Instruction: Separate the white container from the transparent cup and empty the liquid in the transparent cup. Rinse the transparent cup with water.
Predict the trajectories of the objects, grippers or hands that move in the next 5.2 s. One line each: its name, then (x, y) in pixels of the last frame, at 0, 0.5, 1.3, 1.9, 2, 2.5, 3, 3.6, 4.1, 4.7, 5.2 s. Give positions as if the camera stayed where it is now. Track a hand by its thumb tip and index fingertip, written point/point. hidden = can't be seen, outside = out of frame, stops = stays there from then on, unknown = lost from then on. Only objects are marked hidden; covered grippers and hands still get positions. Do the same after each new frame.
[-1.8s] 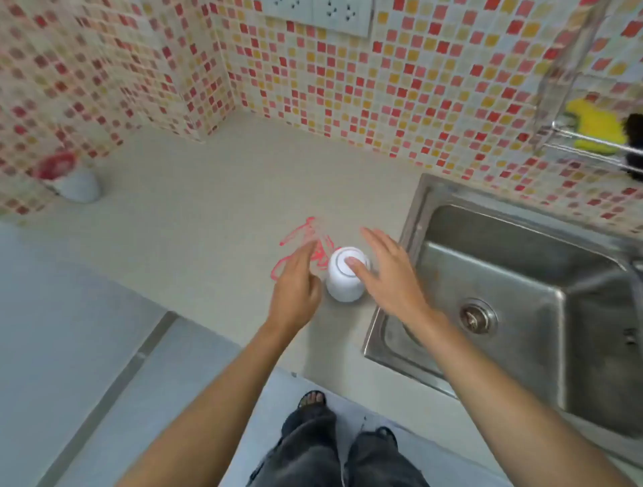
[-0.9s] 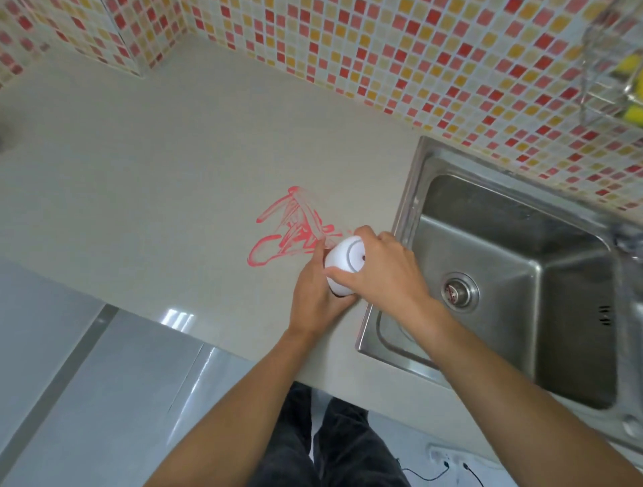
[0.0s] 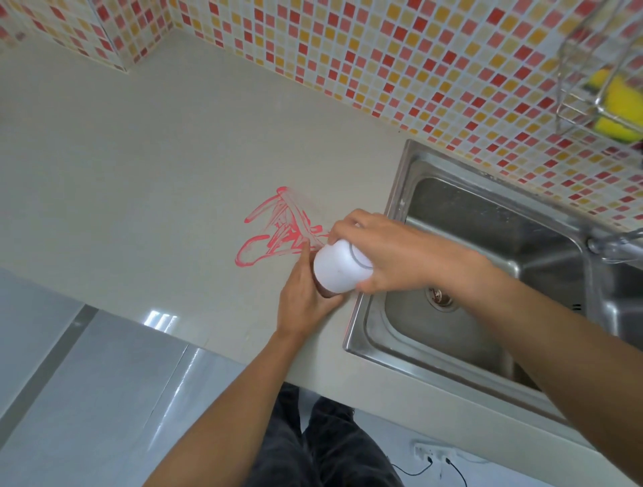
white cylindrical container: (342, 266) (374, 194) (360, 194) stops
transparent cup: (325, 288) (328, 261) (334, 263) (450, 309) (463, 313) (468, 305) (459, 282) (593, 256) (633, 269) (626, 270) (626, 269)
small white stirrer: hidden (346, 175) (367, 186) stops
left hand: (356, 289)/(312, 240) (351, 279)/(316, 245) (355, 277)/(322, 241) (435, 321)/(446, 284) (435, 318)/(461, 288) (434, 303)/(473, 284) (432, 297)/(473, 273) (583, 279)/(585, 234) (633, 299)/(634, 249) (629, 298)/(616, 255) (633, 300)/(618, 253)
right hand: (360, 282)/(332, 240) (382, 197)/(393, 186) (362, 228)/(392, 186) (505, 352)/(532, 339) (505, 352)/(532, 339) (501, 354)/(528, 342) (498, 353)/(524, 340) (636, 266)/(636, 262) (615, 261)/(615, 247) (617, 256)/(611, 249) (642, 258)/(626, 256)

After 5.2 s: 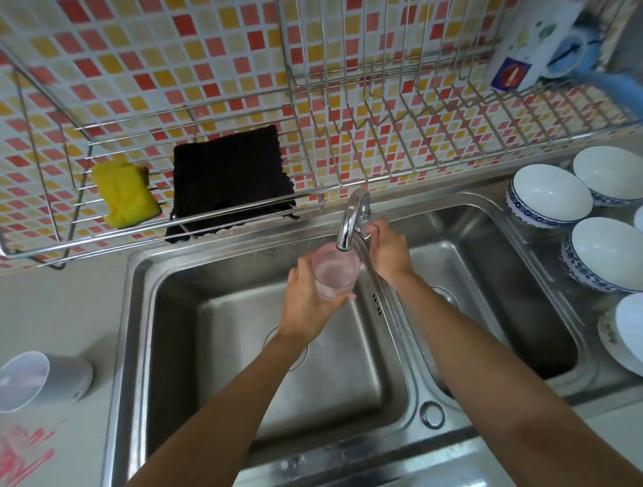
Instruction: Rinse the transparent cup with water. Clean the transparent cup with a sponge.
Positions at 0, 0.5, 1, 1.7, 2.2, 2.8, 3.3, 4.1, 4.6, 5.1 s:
transparent cup: (335, 270) (334, 267) (316, 288) (283, 300) (278, 301) (222, 356) (126, 345) (84, 363) (143, 346) (156, 363)
yellow sponge: (125, 192) (125, 192) (125, 192) (125, 192) (125, 192) (125, 192) (116, 183) (138, 259) (213, 339) (218, 355)
left hand: (356, 296)/(320, 259) (357, 292)/(320, 253) (318, 313)/(300, 279) (269, 322)/(287, 296) (270, 308)/(289, 293) (226, 388)/(204, 338) (146, 368)/(97, 326) (99, 383)/(58, 334) (146, 377)/(124, 318) (156, 393)/(147, 325)
right hand: (376, 228)/(369, 231) (375, 228)/(372, 231) (372, 298)/(381, 277) (377, 300)/(382, 280) (377, 299)/(382, 279) (306, 329)/(305, 311) (59, 212)/(49, 183) (72, 320)/(21, 278) (178, 378)/(149, 372) (191, 391)/(158, 394)

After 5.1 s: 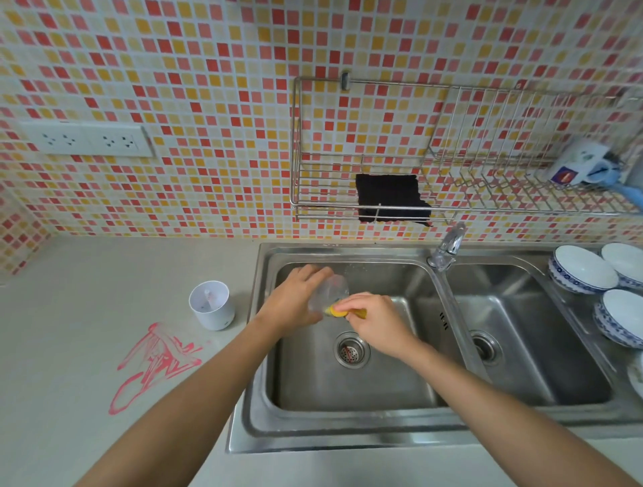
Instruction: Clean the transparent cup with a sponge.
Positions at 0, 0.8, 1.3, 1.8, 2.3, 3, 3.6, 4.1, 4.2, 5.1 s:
transparent cup: (329, 293) (334, 287) (336, 290) (334, 298) (333, 292) (344, 288) (356, 296) (352, 293) (353, 291) (350, 284)
yellow sponge: (346, 311) (351, 303) (346, 290) (341, 300) (343, 301) (345, 289) (357, 305) (368, 316) (356, 296) (365, 304)
left hand: (323, 314)/(329, 268) (342, 313)/(330, 267) (335, 317)/(339, 275) (330, 322)/(339, 282) (332, 319)/(338, 278) (347, 311)/(348, 270) (360, 319)/(360, 277) (354, 317)/(355, 274) (357, 315)/(357, 272) (356, 309)/(349, 268)
right hand: (352, 314)/(333, 309) (355, 305)/(341, 299) (366, 303)/(348, 295) (366, 313)/(347, 306) (358, 320)/(345, 310) (369, 301)/(357, 302) (369, 308)/(359, 315) (372, 302)/(360, 302) (377, 296)/(363, 296) (374, 294)/(361, 294)

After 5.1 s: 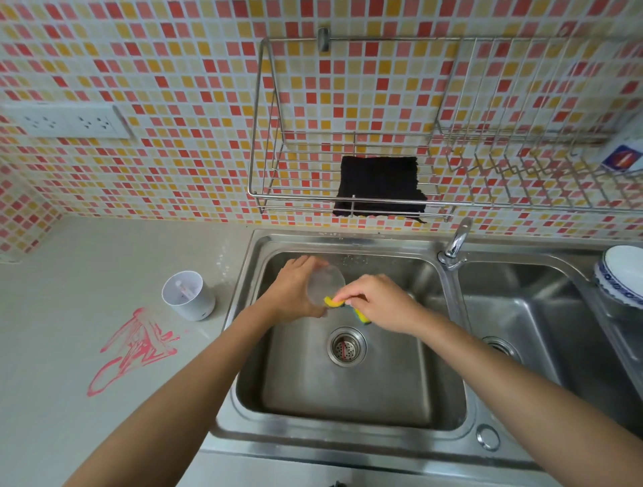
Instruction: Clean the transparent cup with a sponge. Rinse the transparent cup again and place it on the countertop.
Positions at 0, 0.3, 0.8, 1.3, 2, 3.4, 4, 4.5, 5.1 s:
transparent cup: (325, 285) (325, 280) (332, 293) (325, 284) (319, 290) (279, 292) (268, 267) (310, 274) (427, 281)
yellow sponge: (347, 306) (336, 288) (340, 289) (334, 291) (335, 314) (303, 306) (298, 177) (305, 183) (305, 183)
left hand: (328, 315)/(327, 266) (328, 309)/(333, 260) (329, 319)/(341, 269) (338, 321)/(325, 263) (323, 319)/(325, 268) (279, 323)/(284, 271) (273, 292)/(273, 243) (318, 302)/(313, 261) (436, 306)/(422, 264)
right hand: (350, 299)/(334, 298) (354, 295)/(333, 294) (357, 304)/(345, 303) (345, 306)/(333, 297) (339, 308)/(323, 305) (306, 297)/(294, 289) (305, 173)/(297, 173) (363, 240)/(358, 231) (448, 271)/(456, 254)

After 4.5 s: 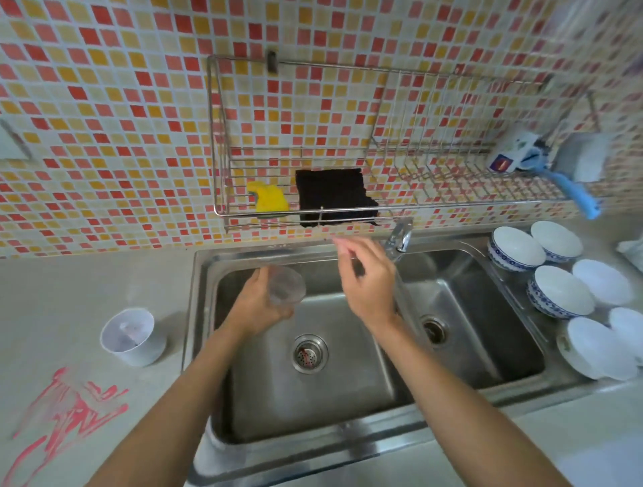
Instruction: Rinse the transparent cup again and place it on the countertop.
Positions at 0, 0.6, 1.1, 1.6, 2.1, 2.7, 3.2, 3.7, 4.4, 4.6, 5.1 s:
transparent cup: (284, 287) (386, 276) (383, 265) (392, 280) (390, 281) (392, 284) (389, 280) (359, 311) (319, 317) (319, 318) (298, 355)
left hand: (299, 313)/(284, 274) (398, 296)/(380, 261) (404, 278)/(375, 258) (409, 298)/(385, 267) (407, 297)/(384, 267) (408, 299)/(384, 272) (409, 290)/(381, 267) (375, 326)/(354, 298) (334, 333)/(343, 308) (334, 339)/(344, 314) (314, 371)/(290, 335)
right hand: (346, 247)/(338, 239) (396, 265)/(398, 249) (384, 270)/(377, 259) (385, 270)/(376, 263) (382, 272)/(375, 264) (400, 250)/(397, 255) (403, 251)/(398, 253) (396, 319)/(396, 301) (401, 322)/(397, 299) (401, 321)/(397, 299) (384, 345)/(383, 315)

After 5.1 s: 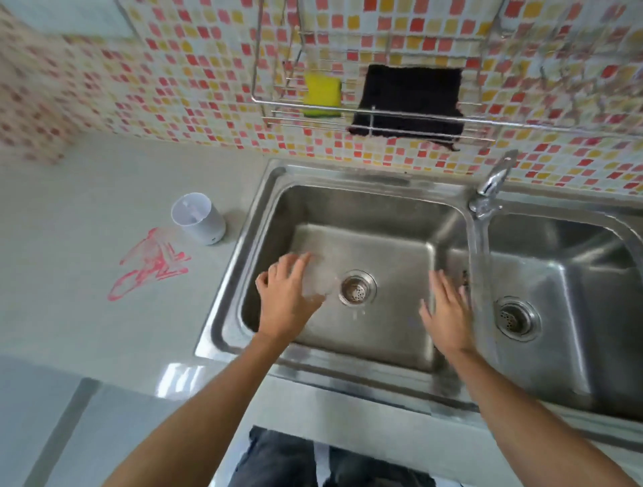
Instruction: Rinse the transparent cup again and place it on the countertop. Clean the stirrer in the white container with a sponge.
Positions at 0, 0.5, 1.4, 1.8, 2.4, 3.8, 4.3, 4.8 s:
transparent cup: (315, 277) (151, 293) (141, 291) stops
yellow sponge: (323, 95) (323, 95) (323, 95) (323, 95) (323, 95) (328, 184) (344, 188) (347, 184)
small white stirrer: hidden (175, 212) (172, 211) (182, 209) (177, 179) (310, 178) (325, 190) (318, 184)
left hand: (327, 298)/(312, 255) (171, 307)/(136, 278) (164, 208)/(177, 198) (178, 205)/(189, 202) (169, 163)/(177, 164) (297, 175)/(302, 177) (318, 184)/(320, 195) (310, 185)/(313, 181)
right hand: (424, 303)/(434, 271) (217, 269)/(242, 227) (159, 228)/(193, 204) (171, 229)/(198, 197) (198, 140)/(204, 115) (326, 190)/(326, 153) (345, 203)/(344, 181) (347, 197)/(352, 168)

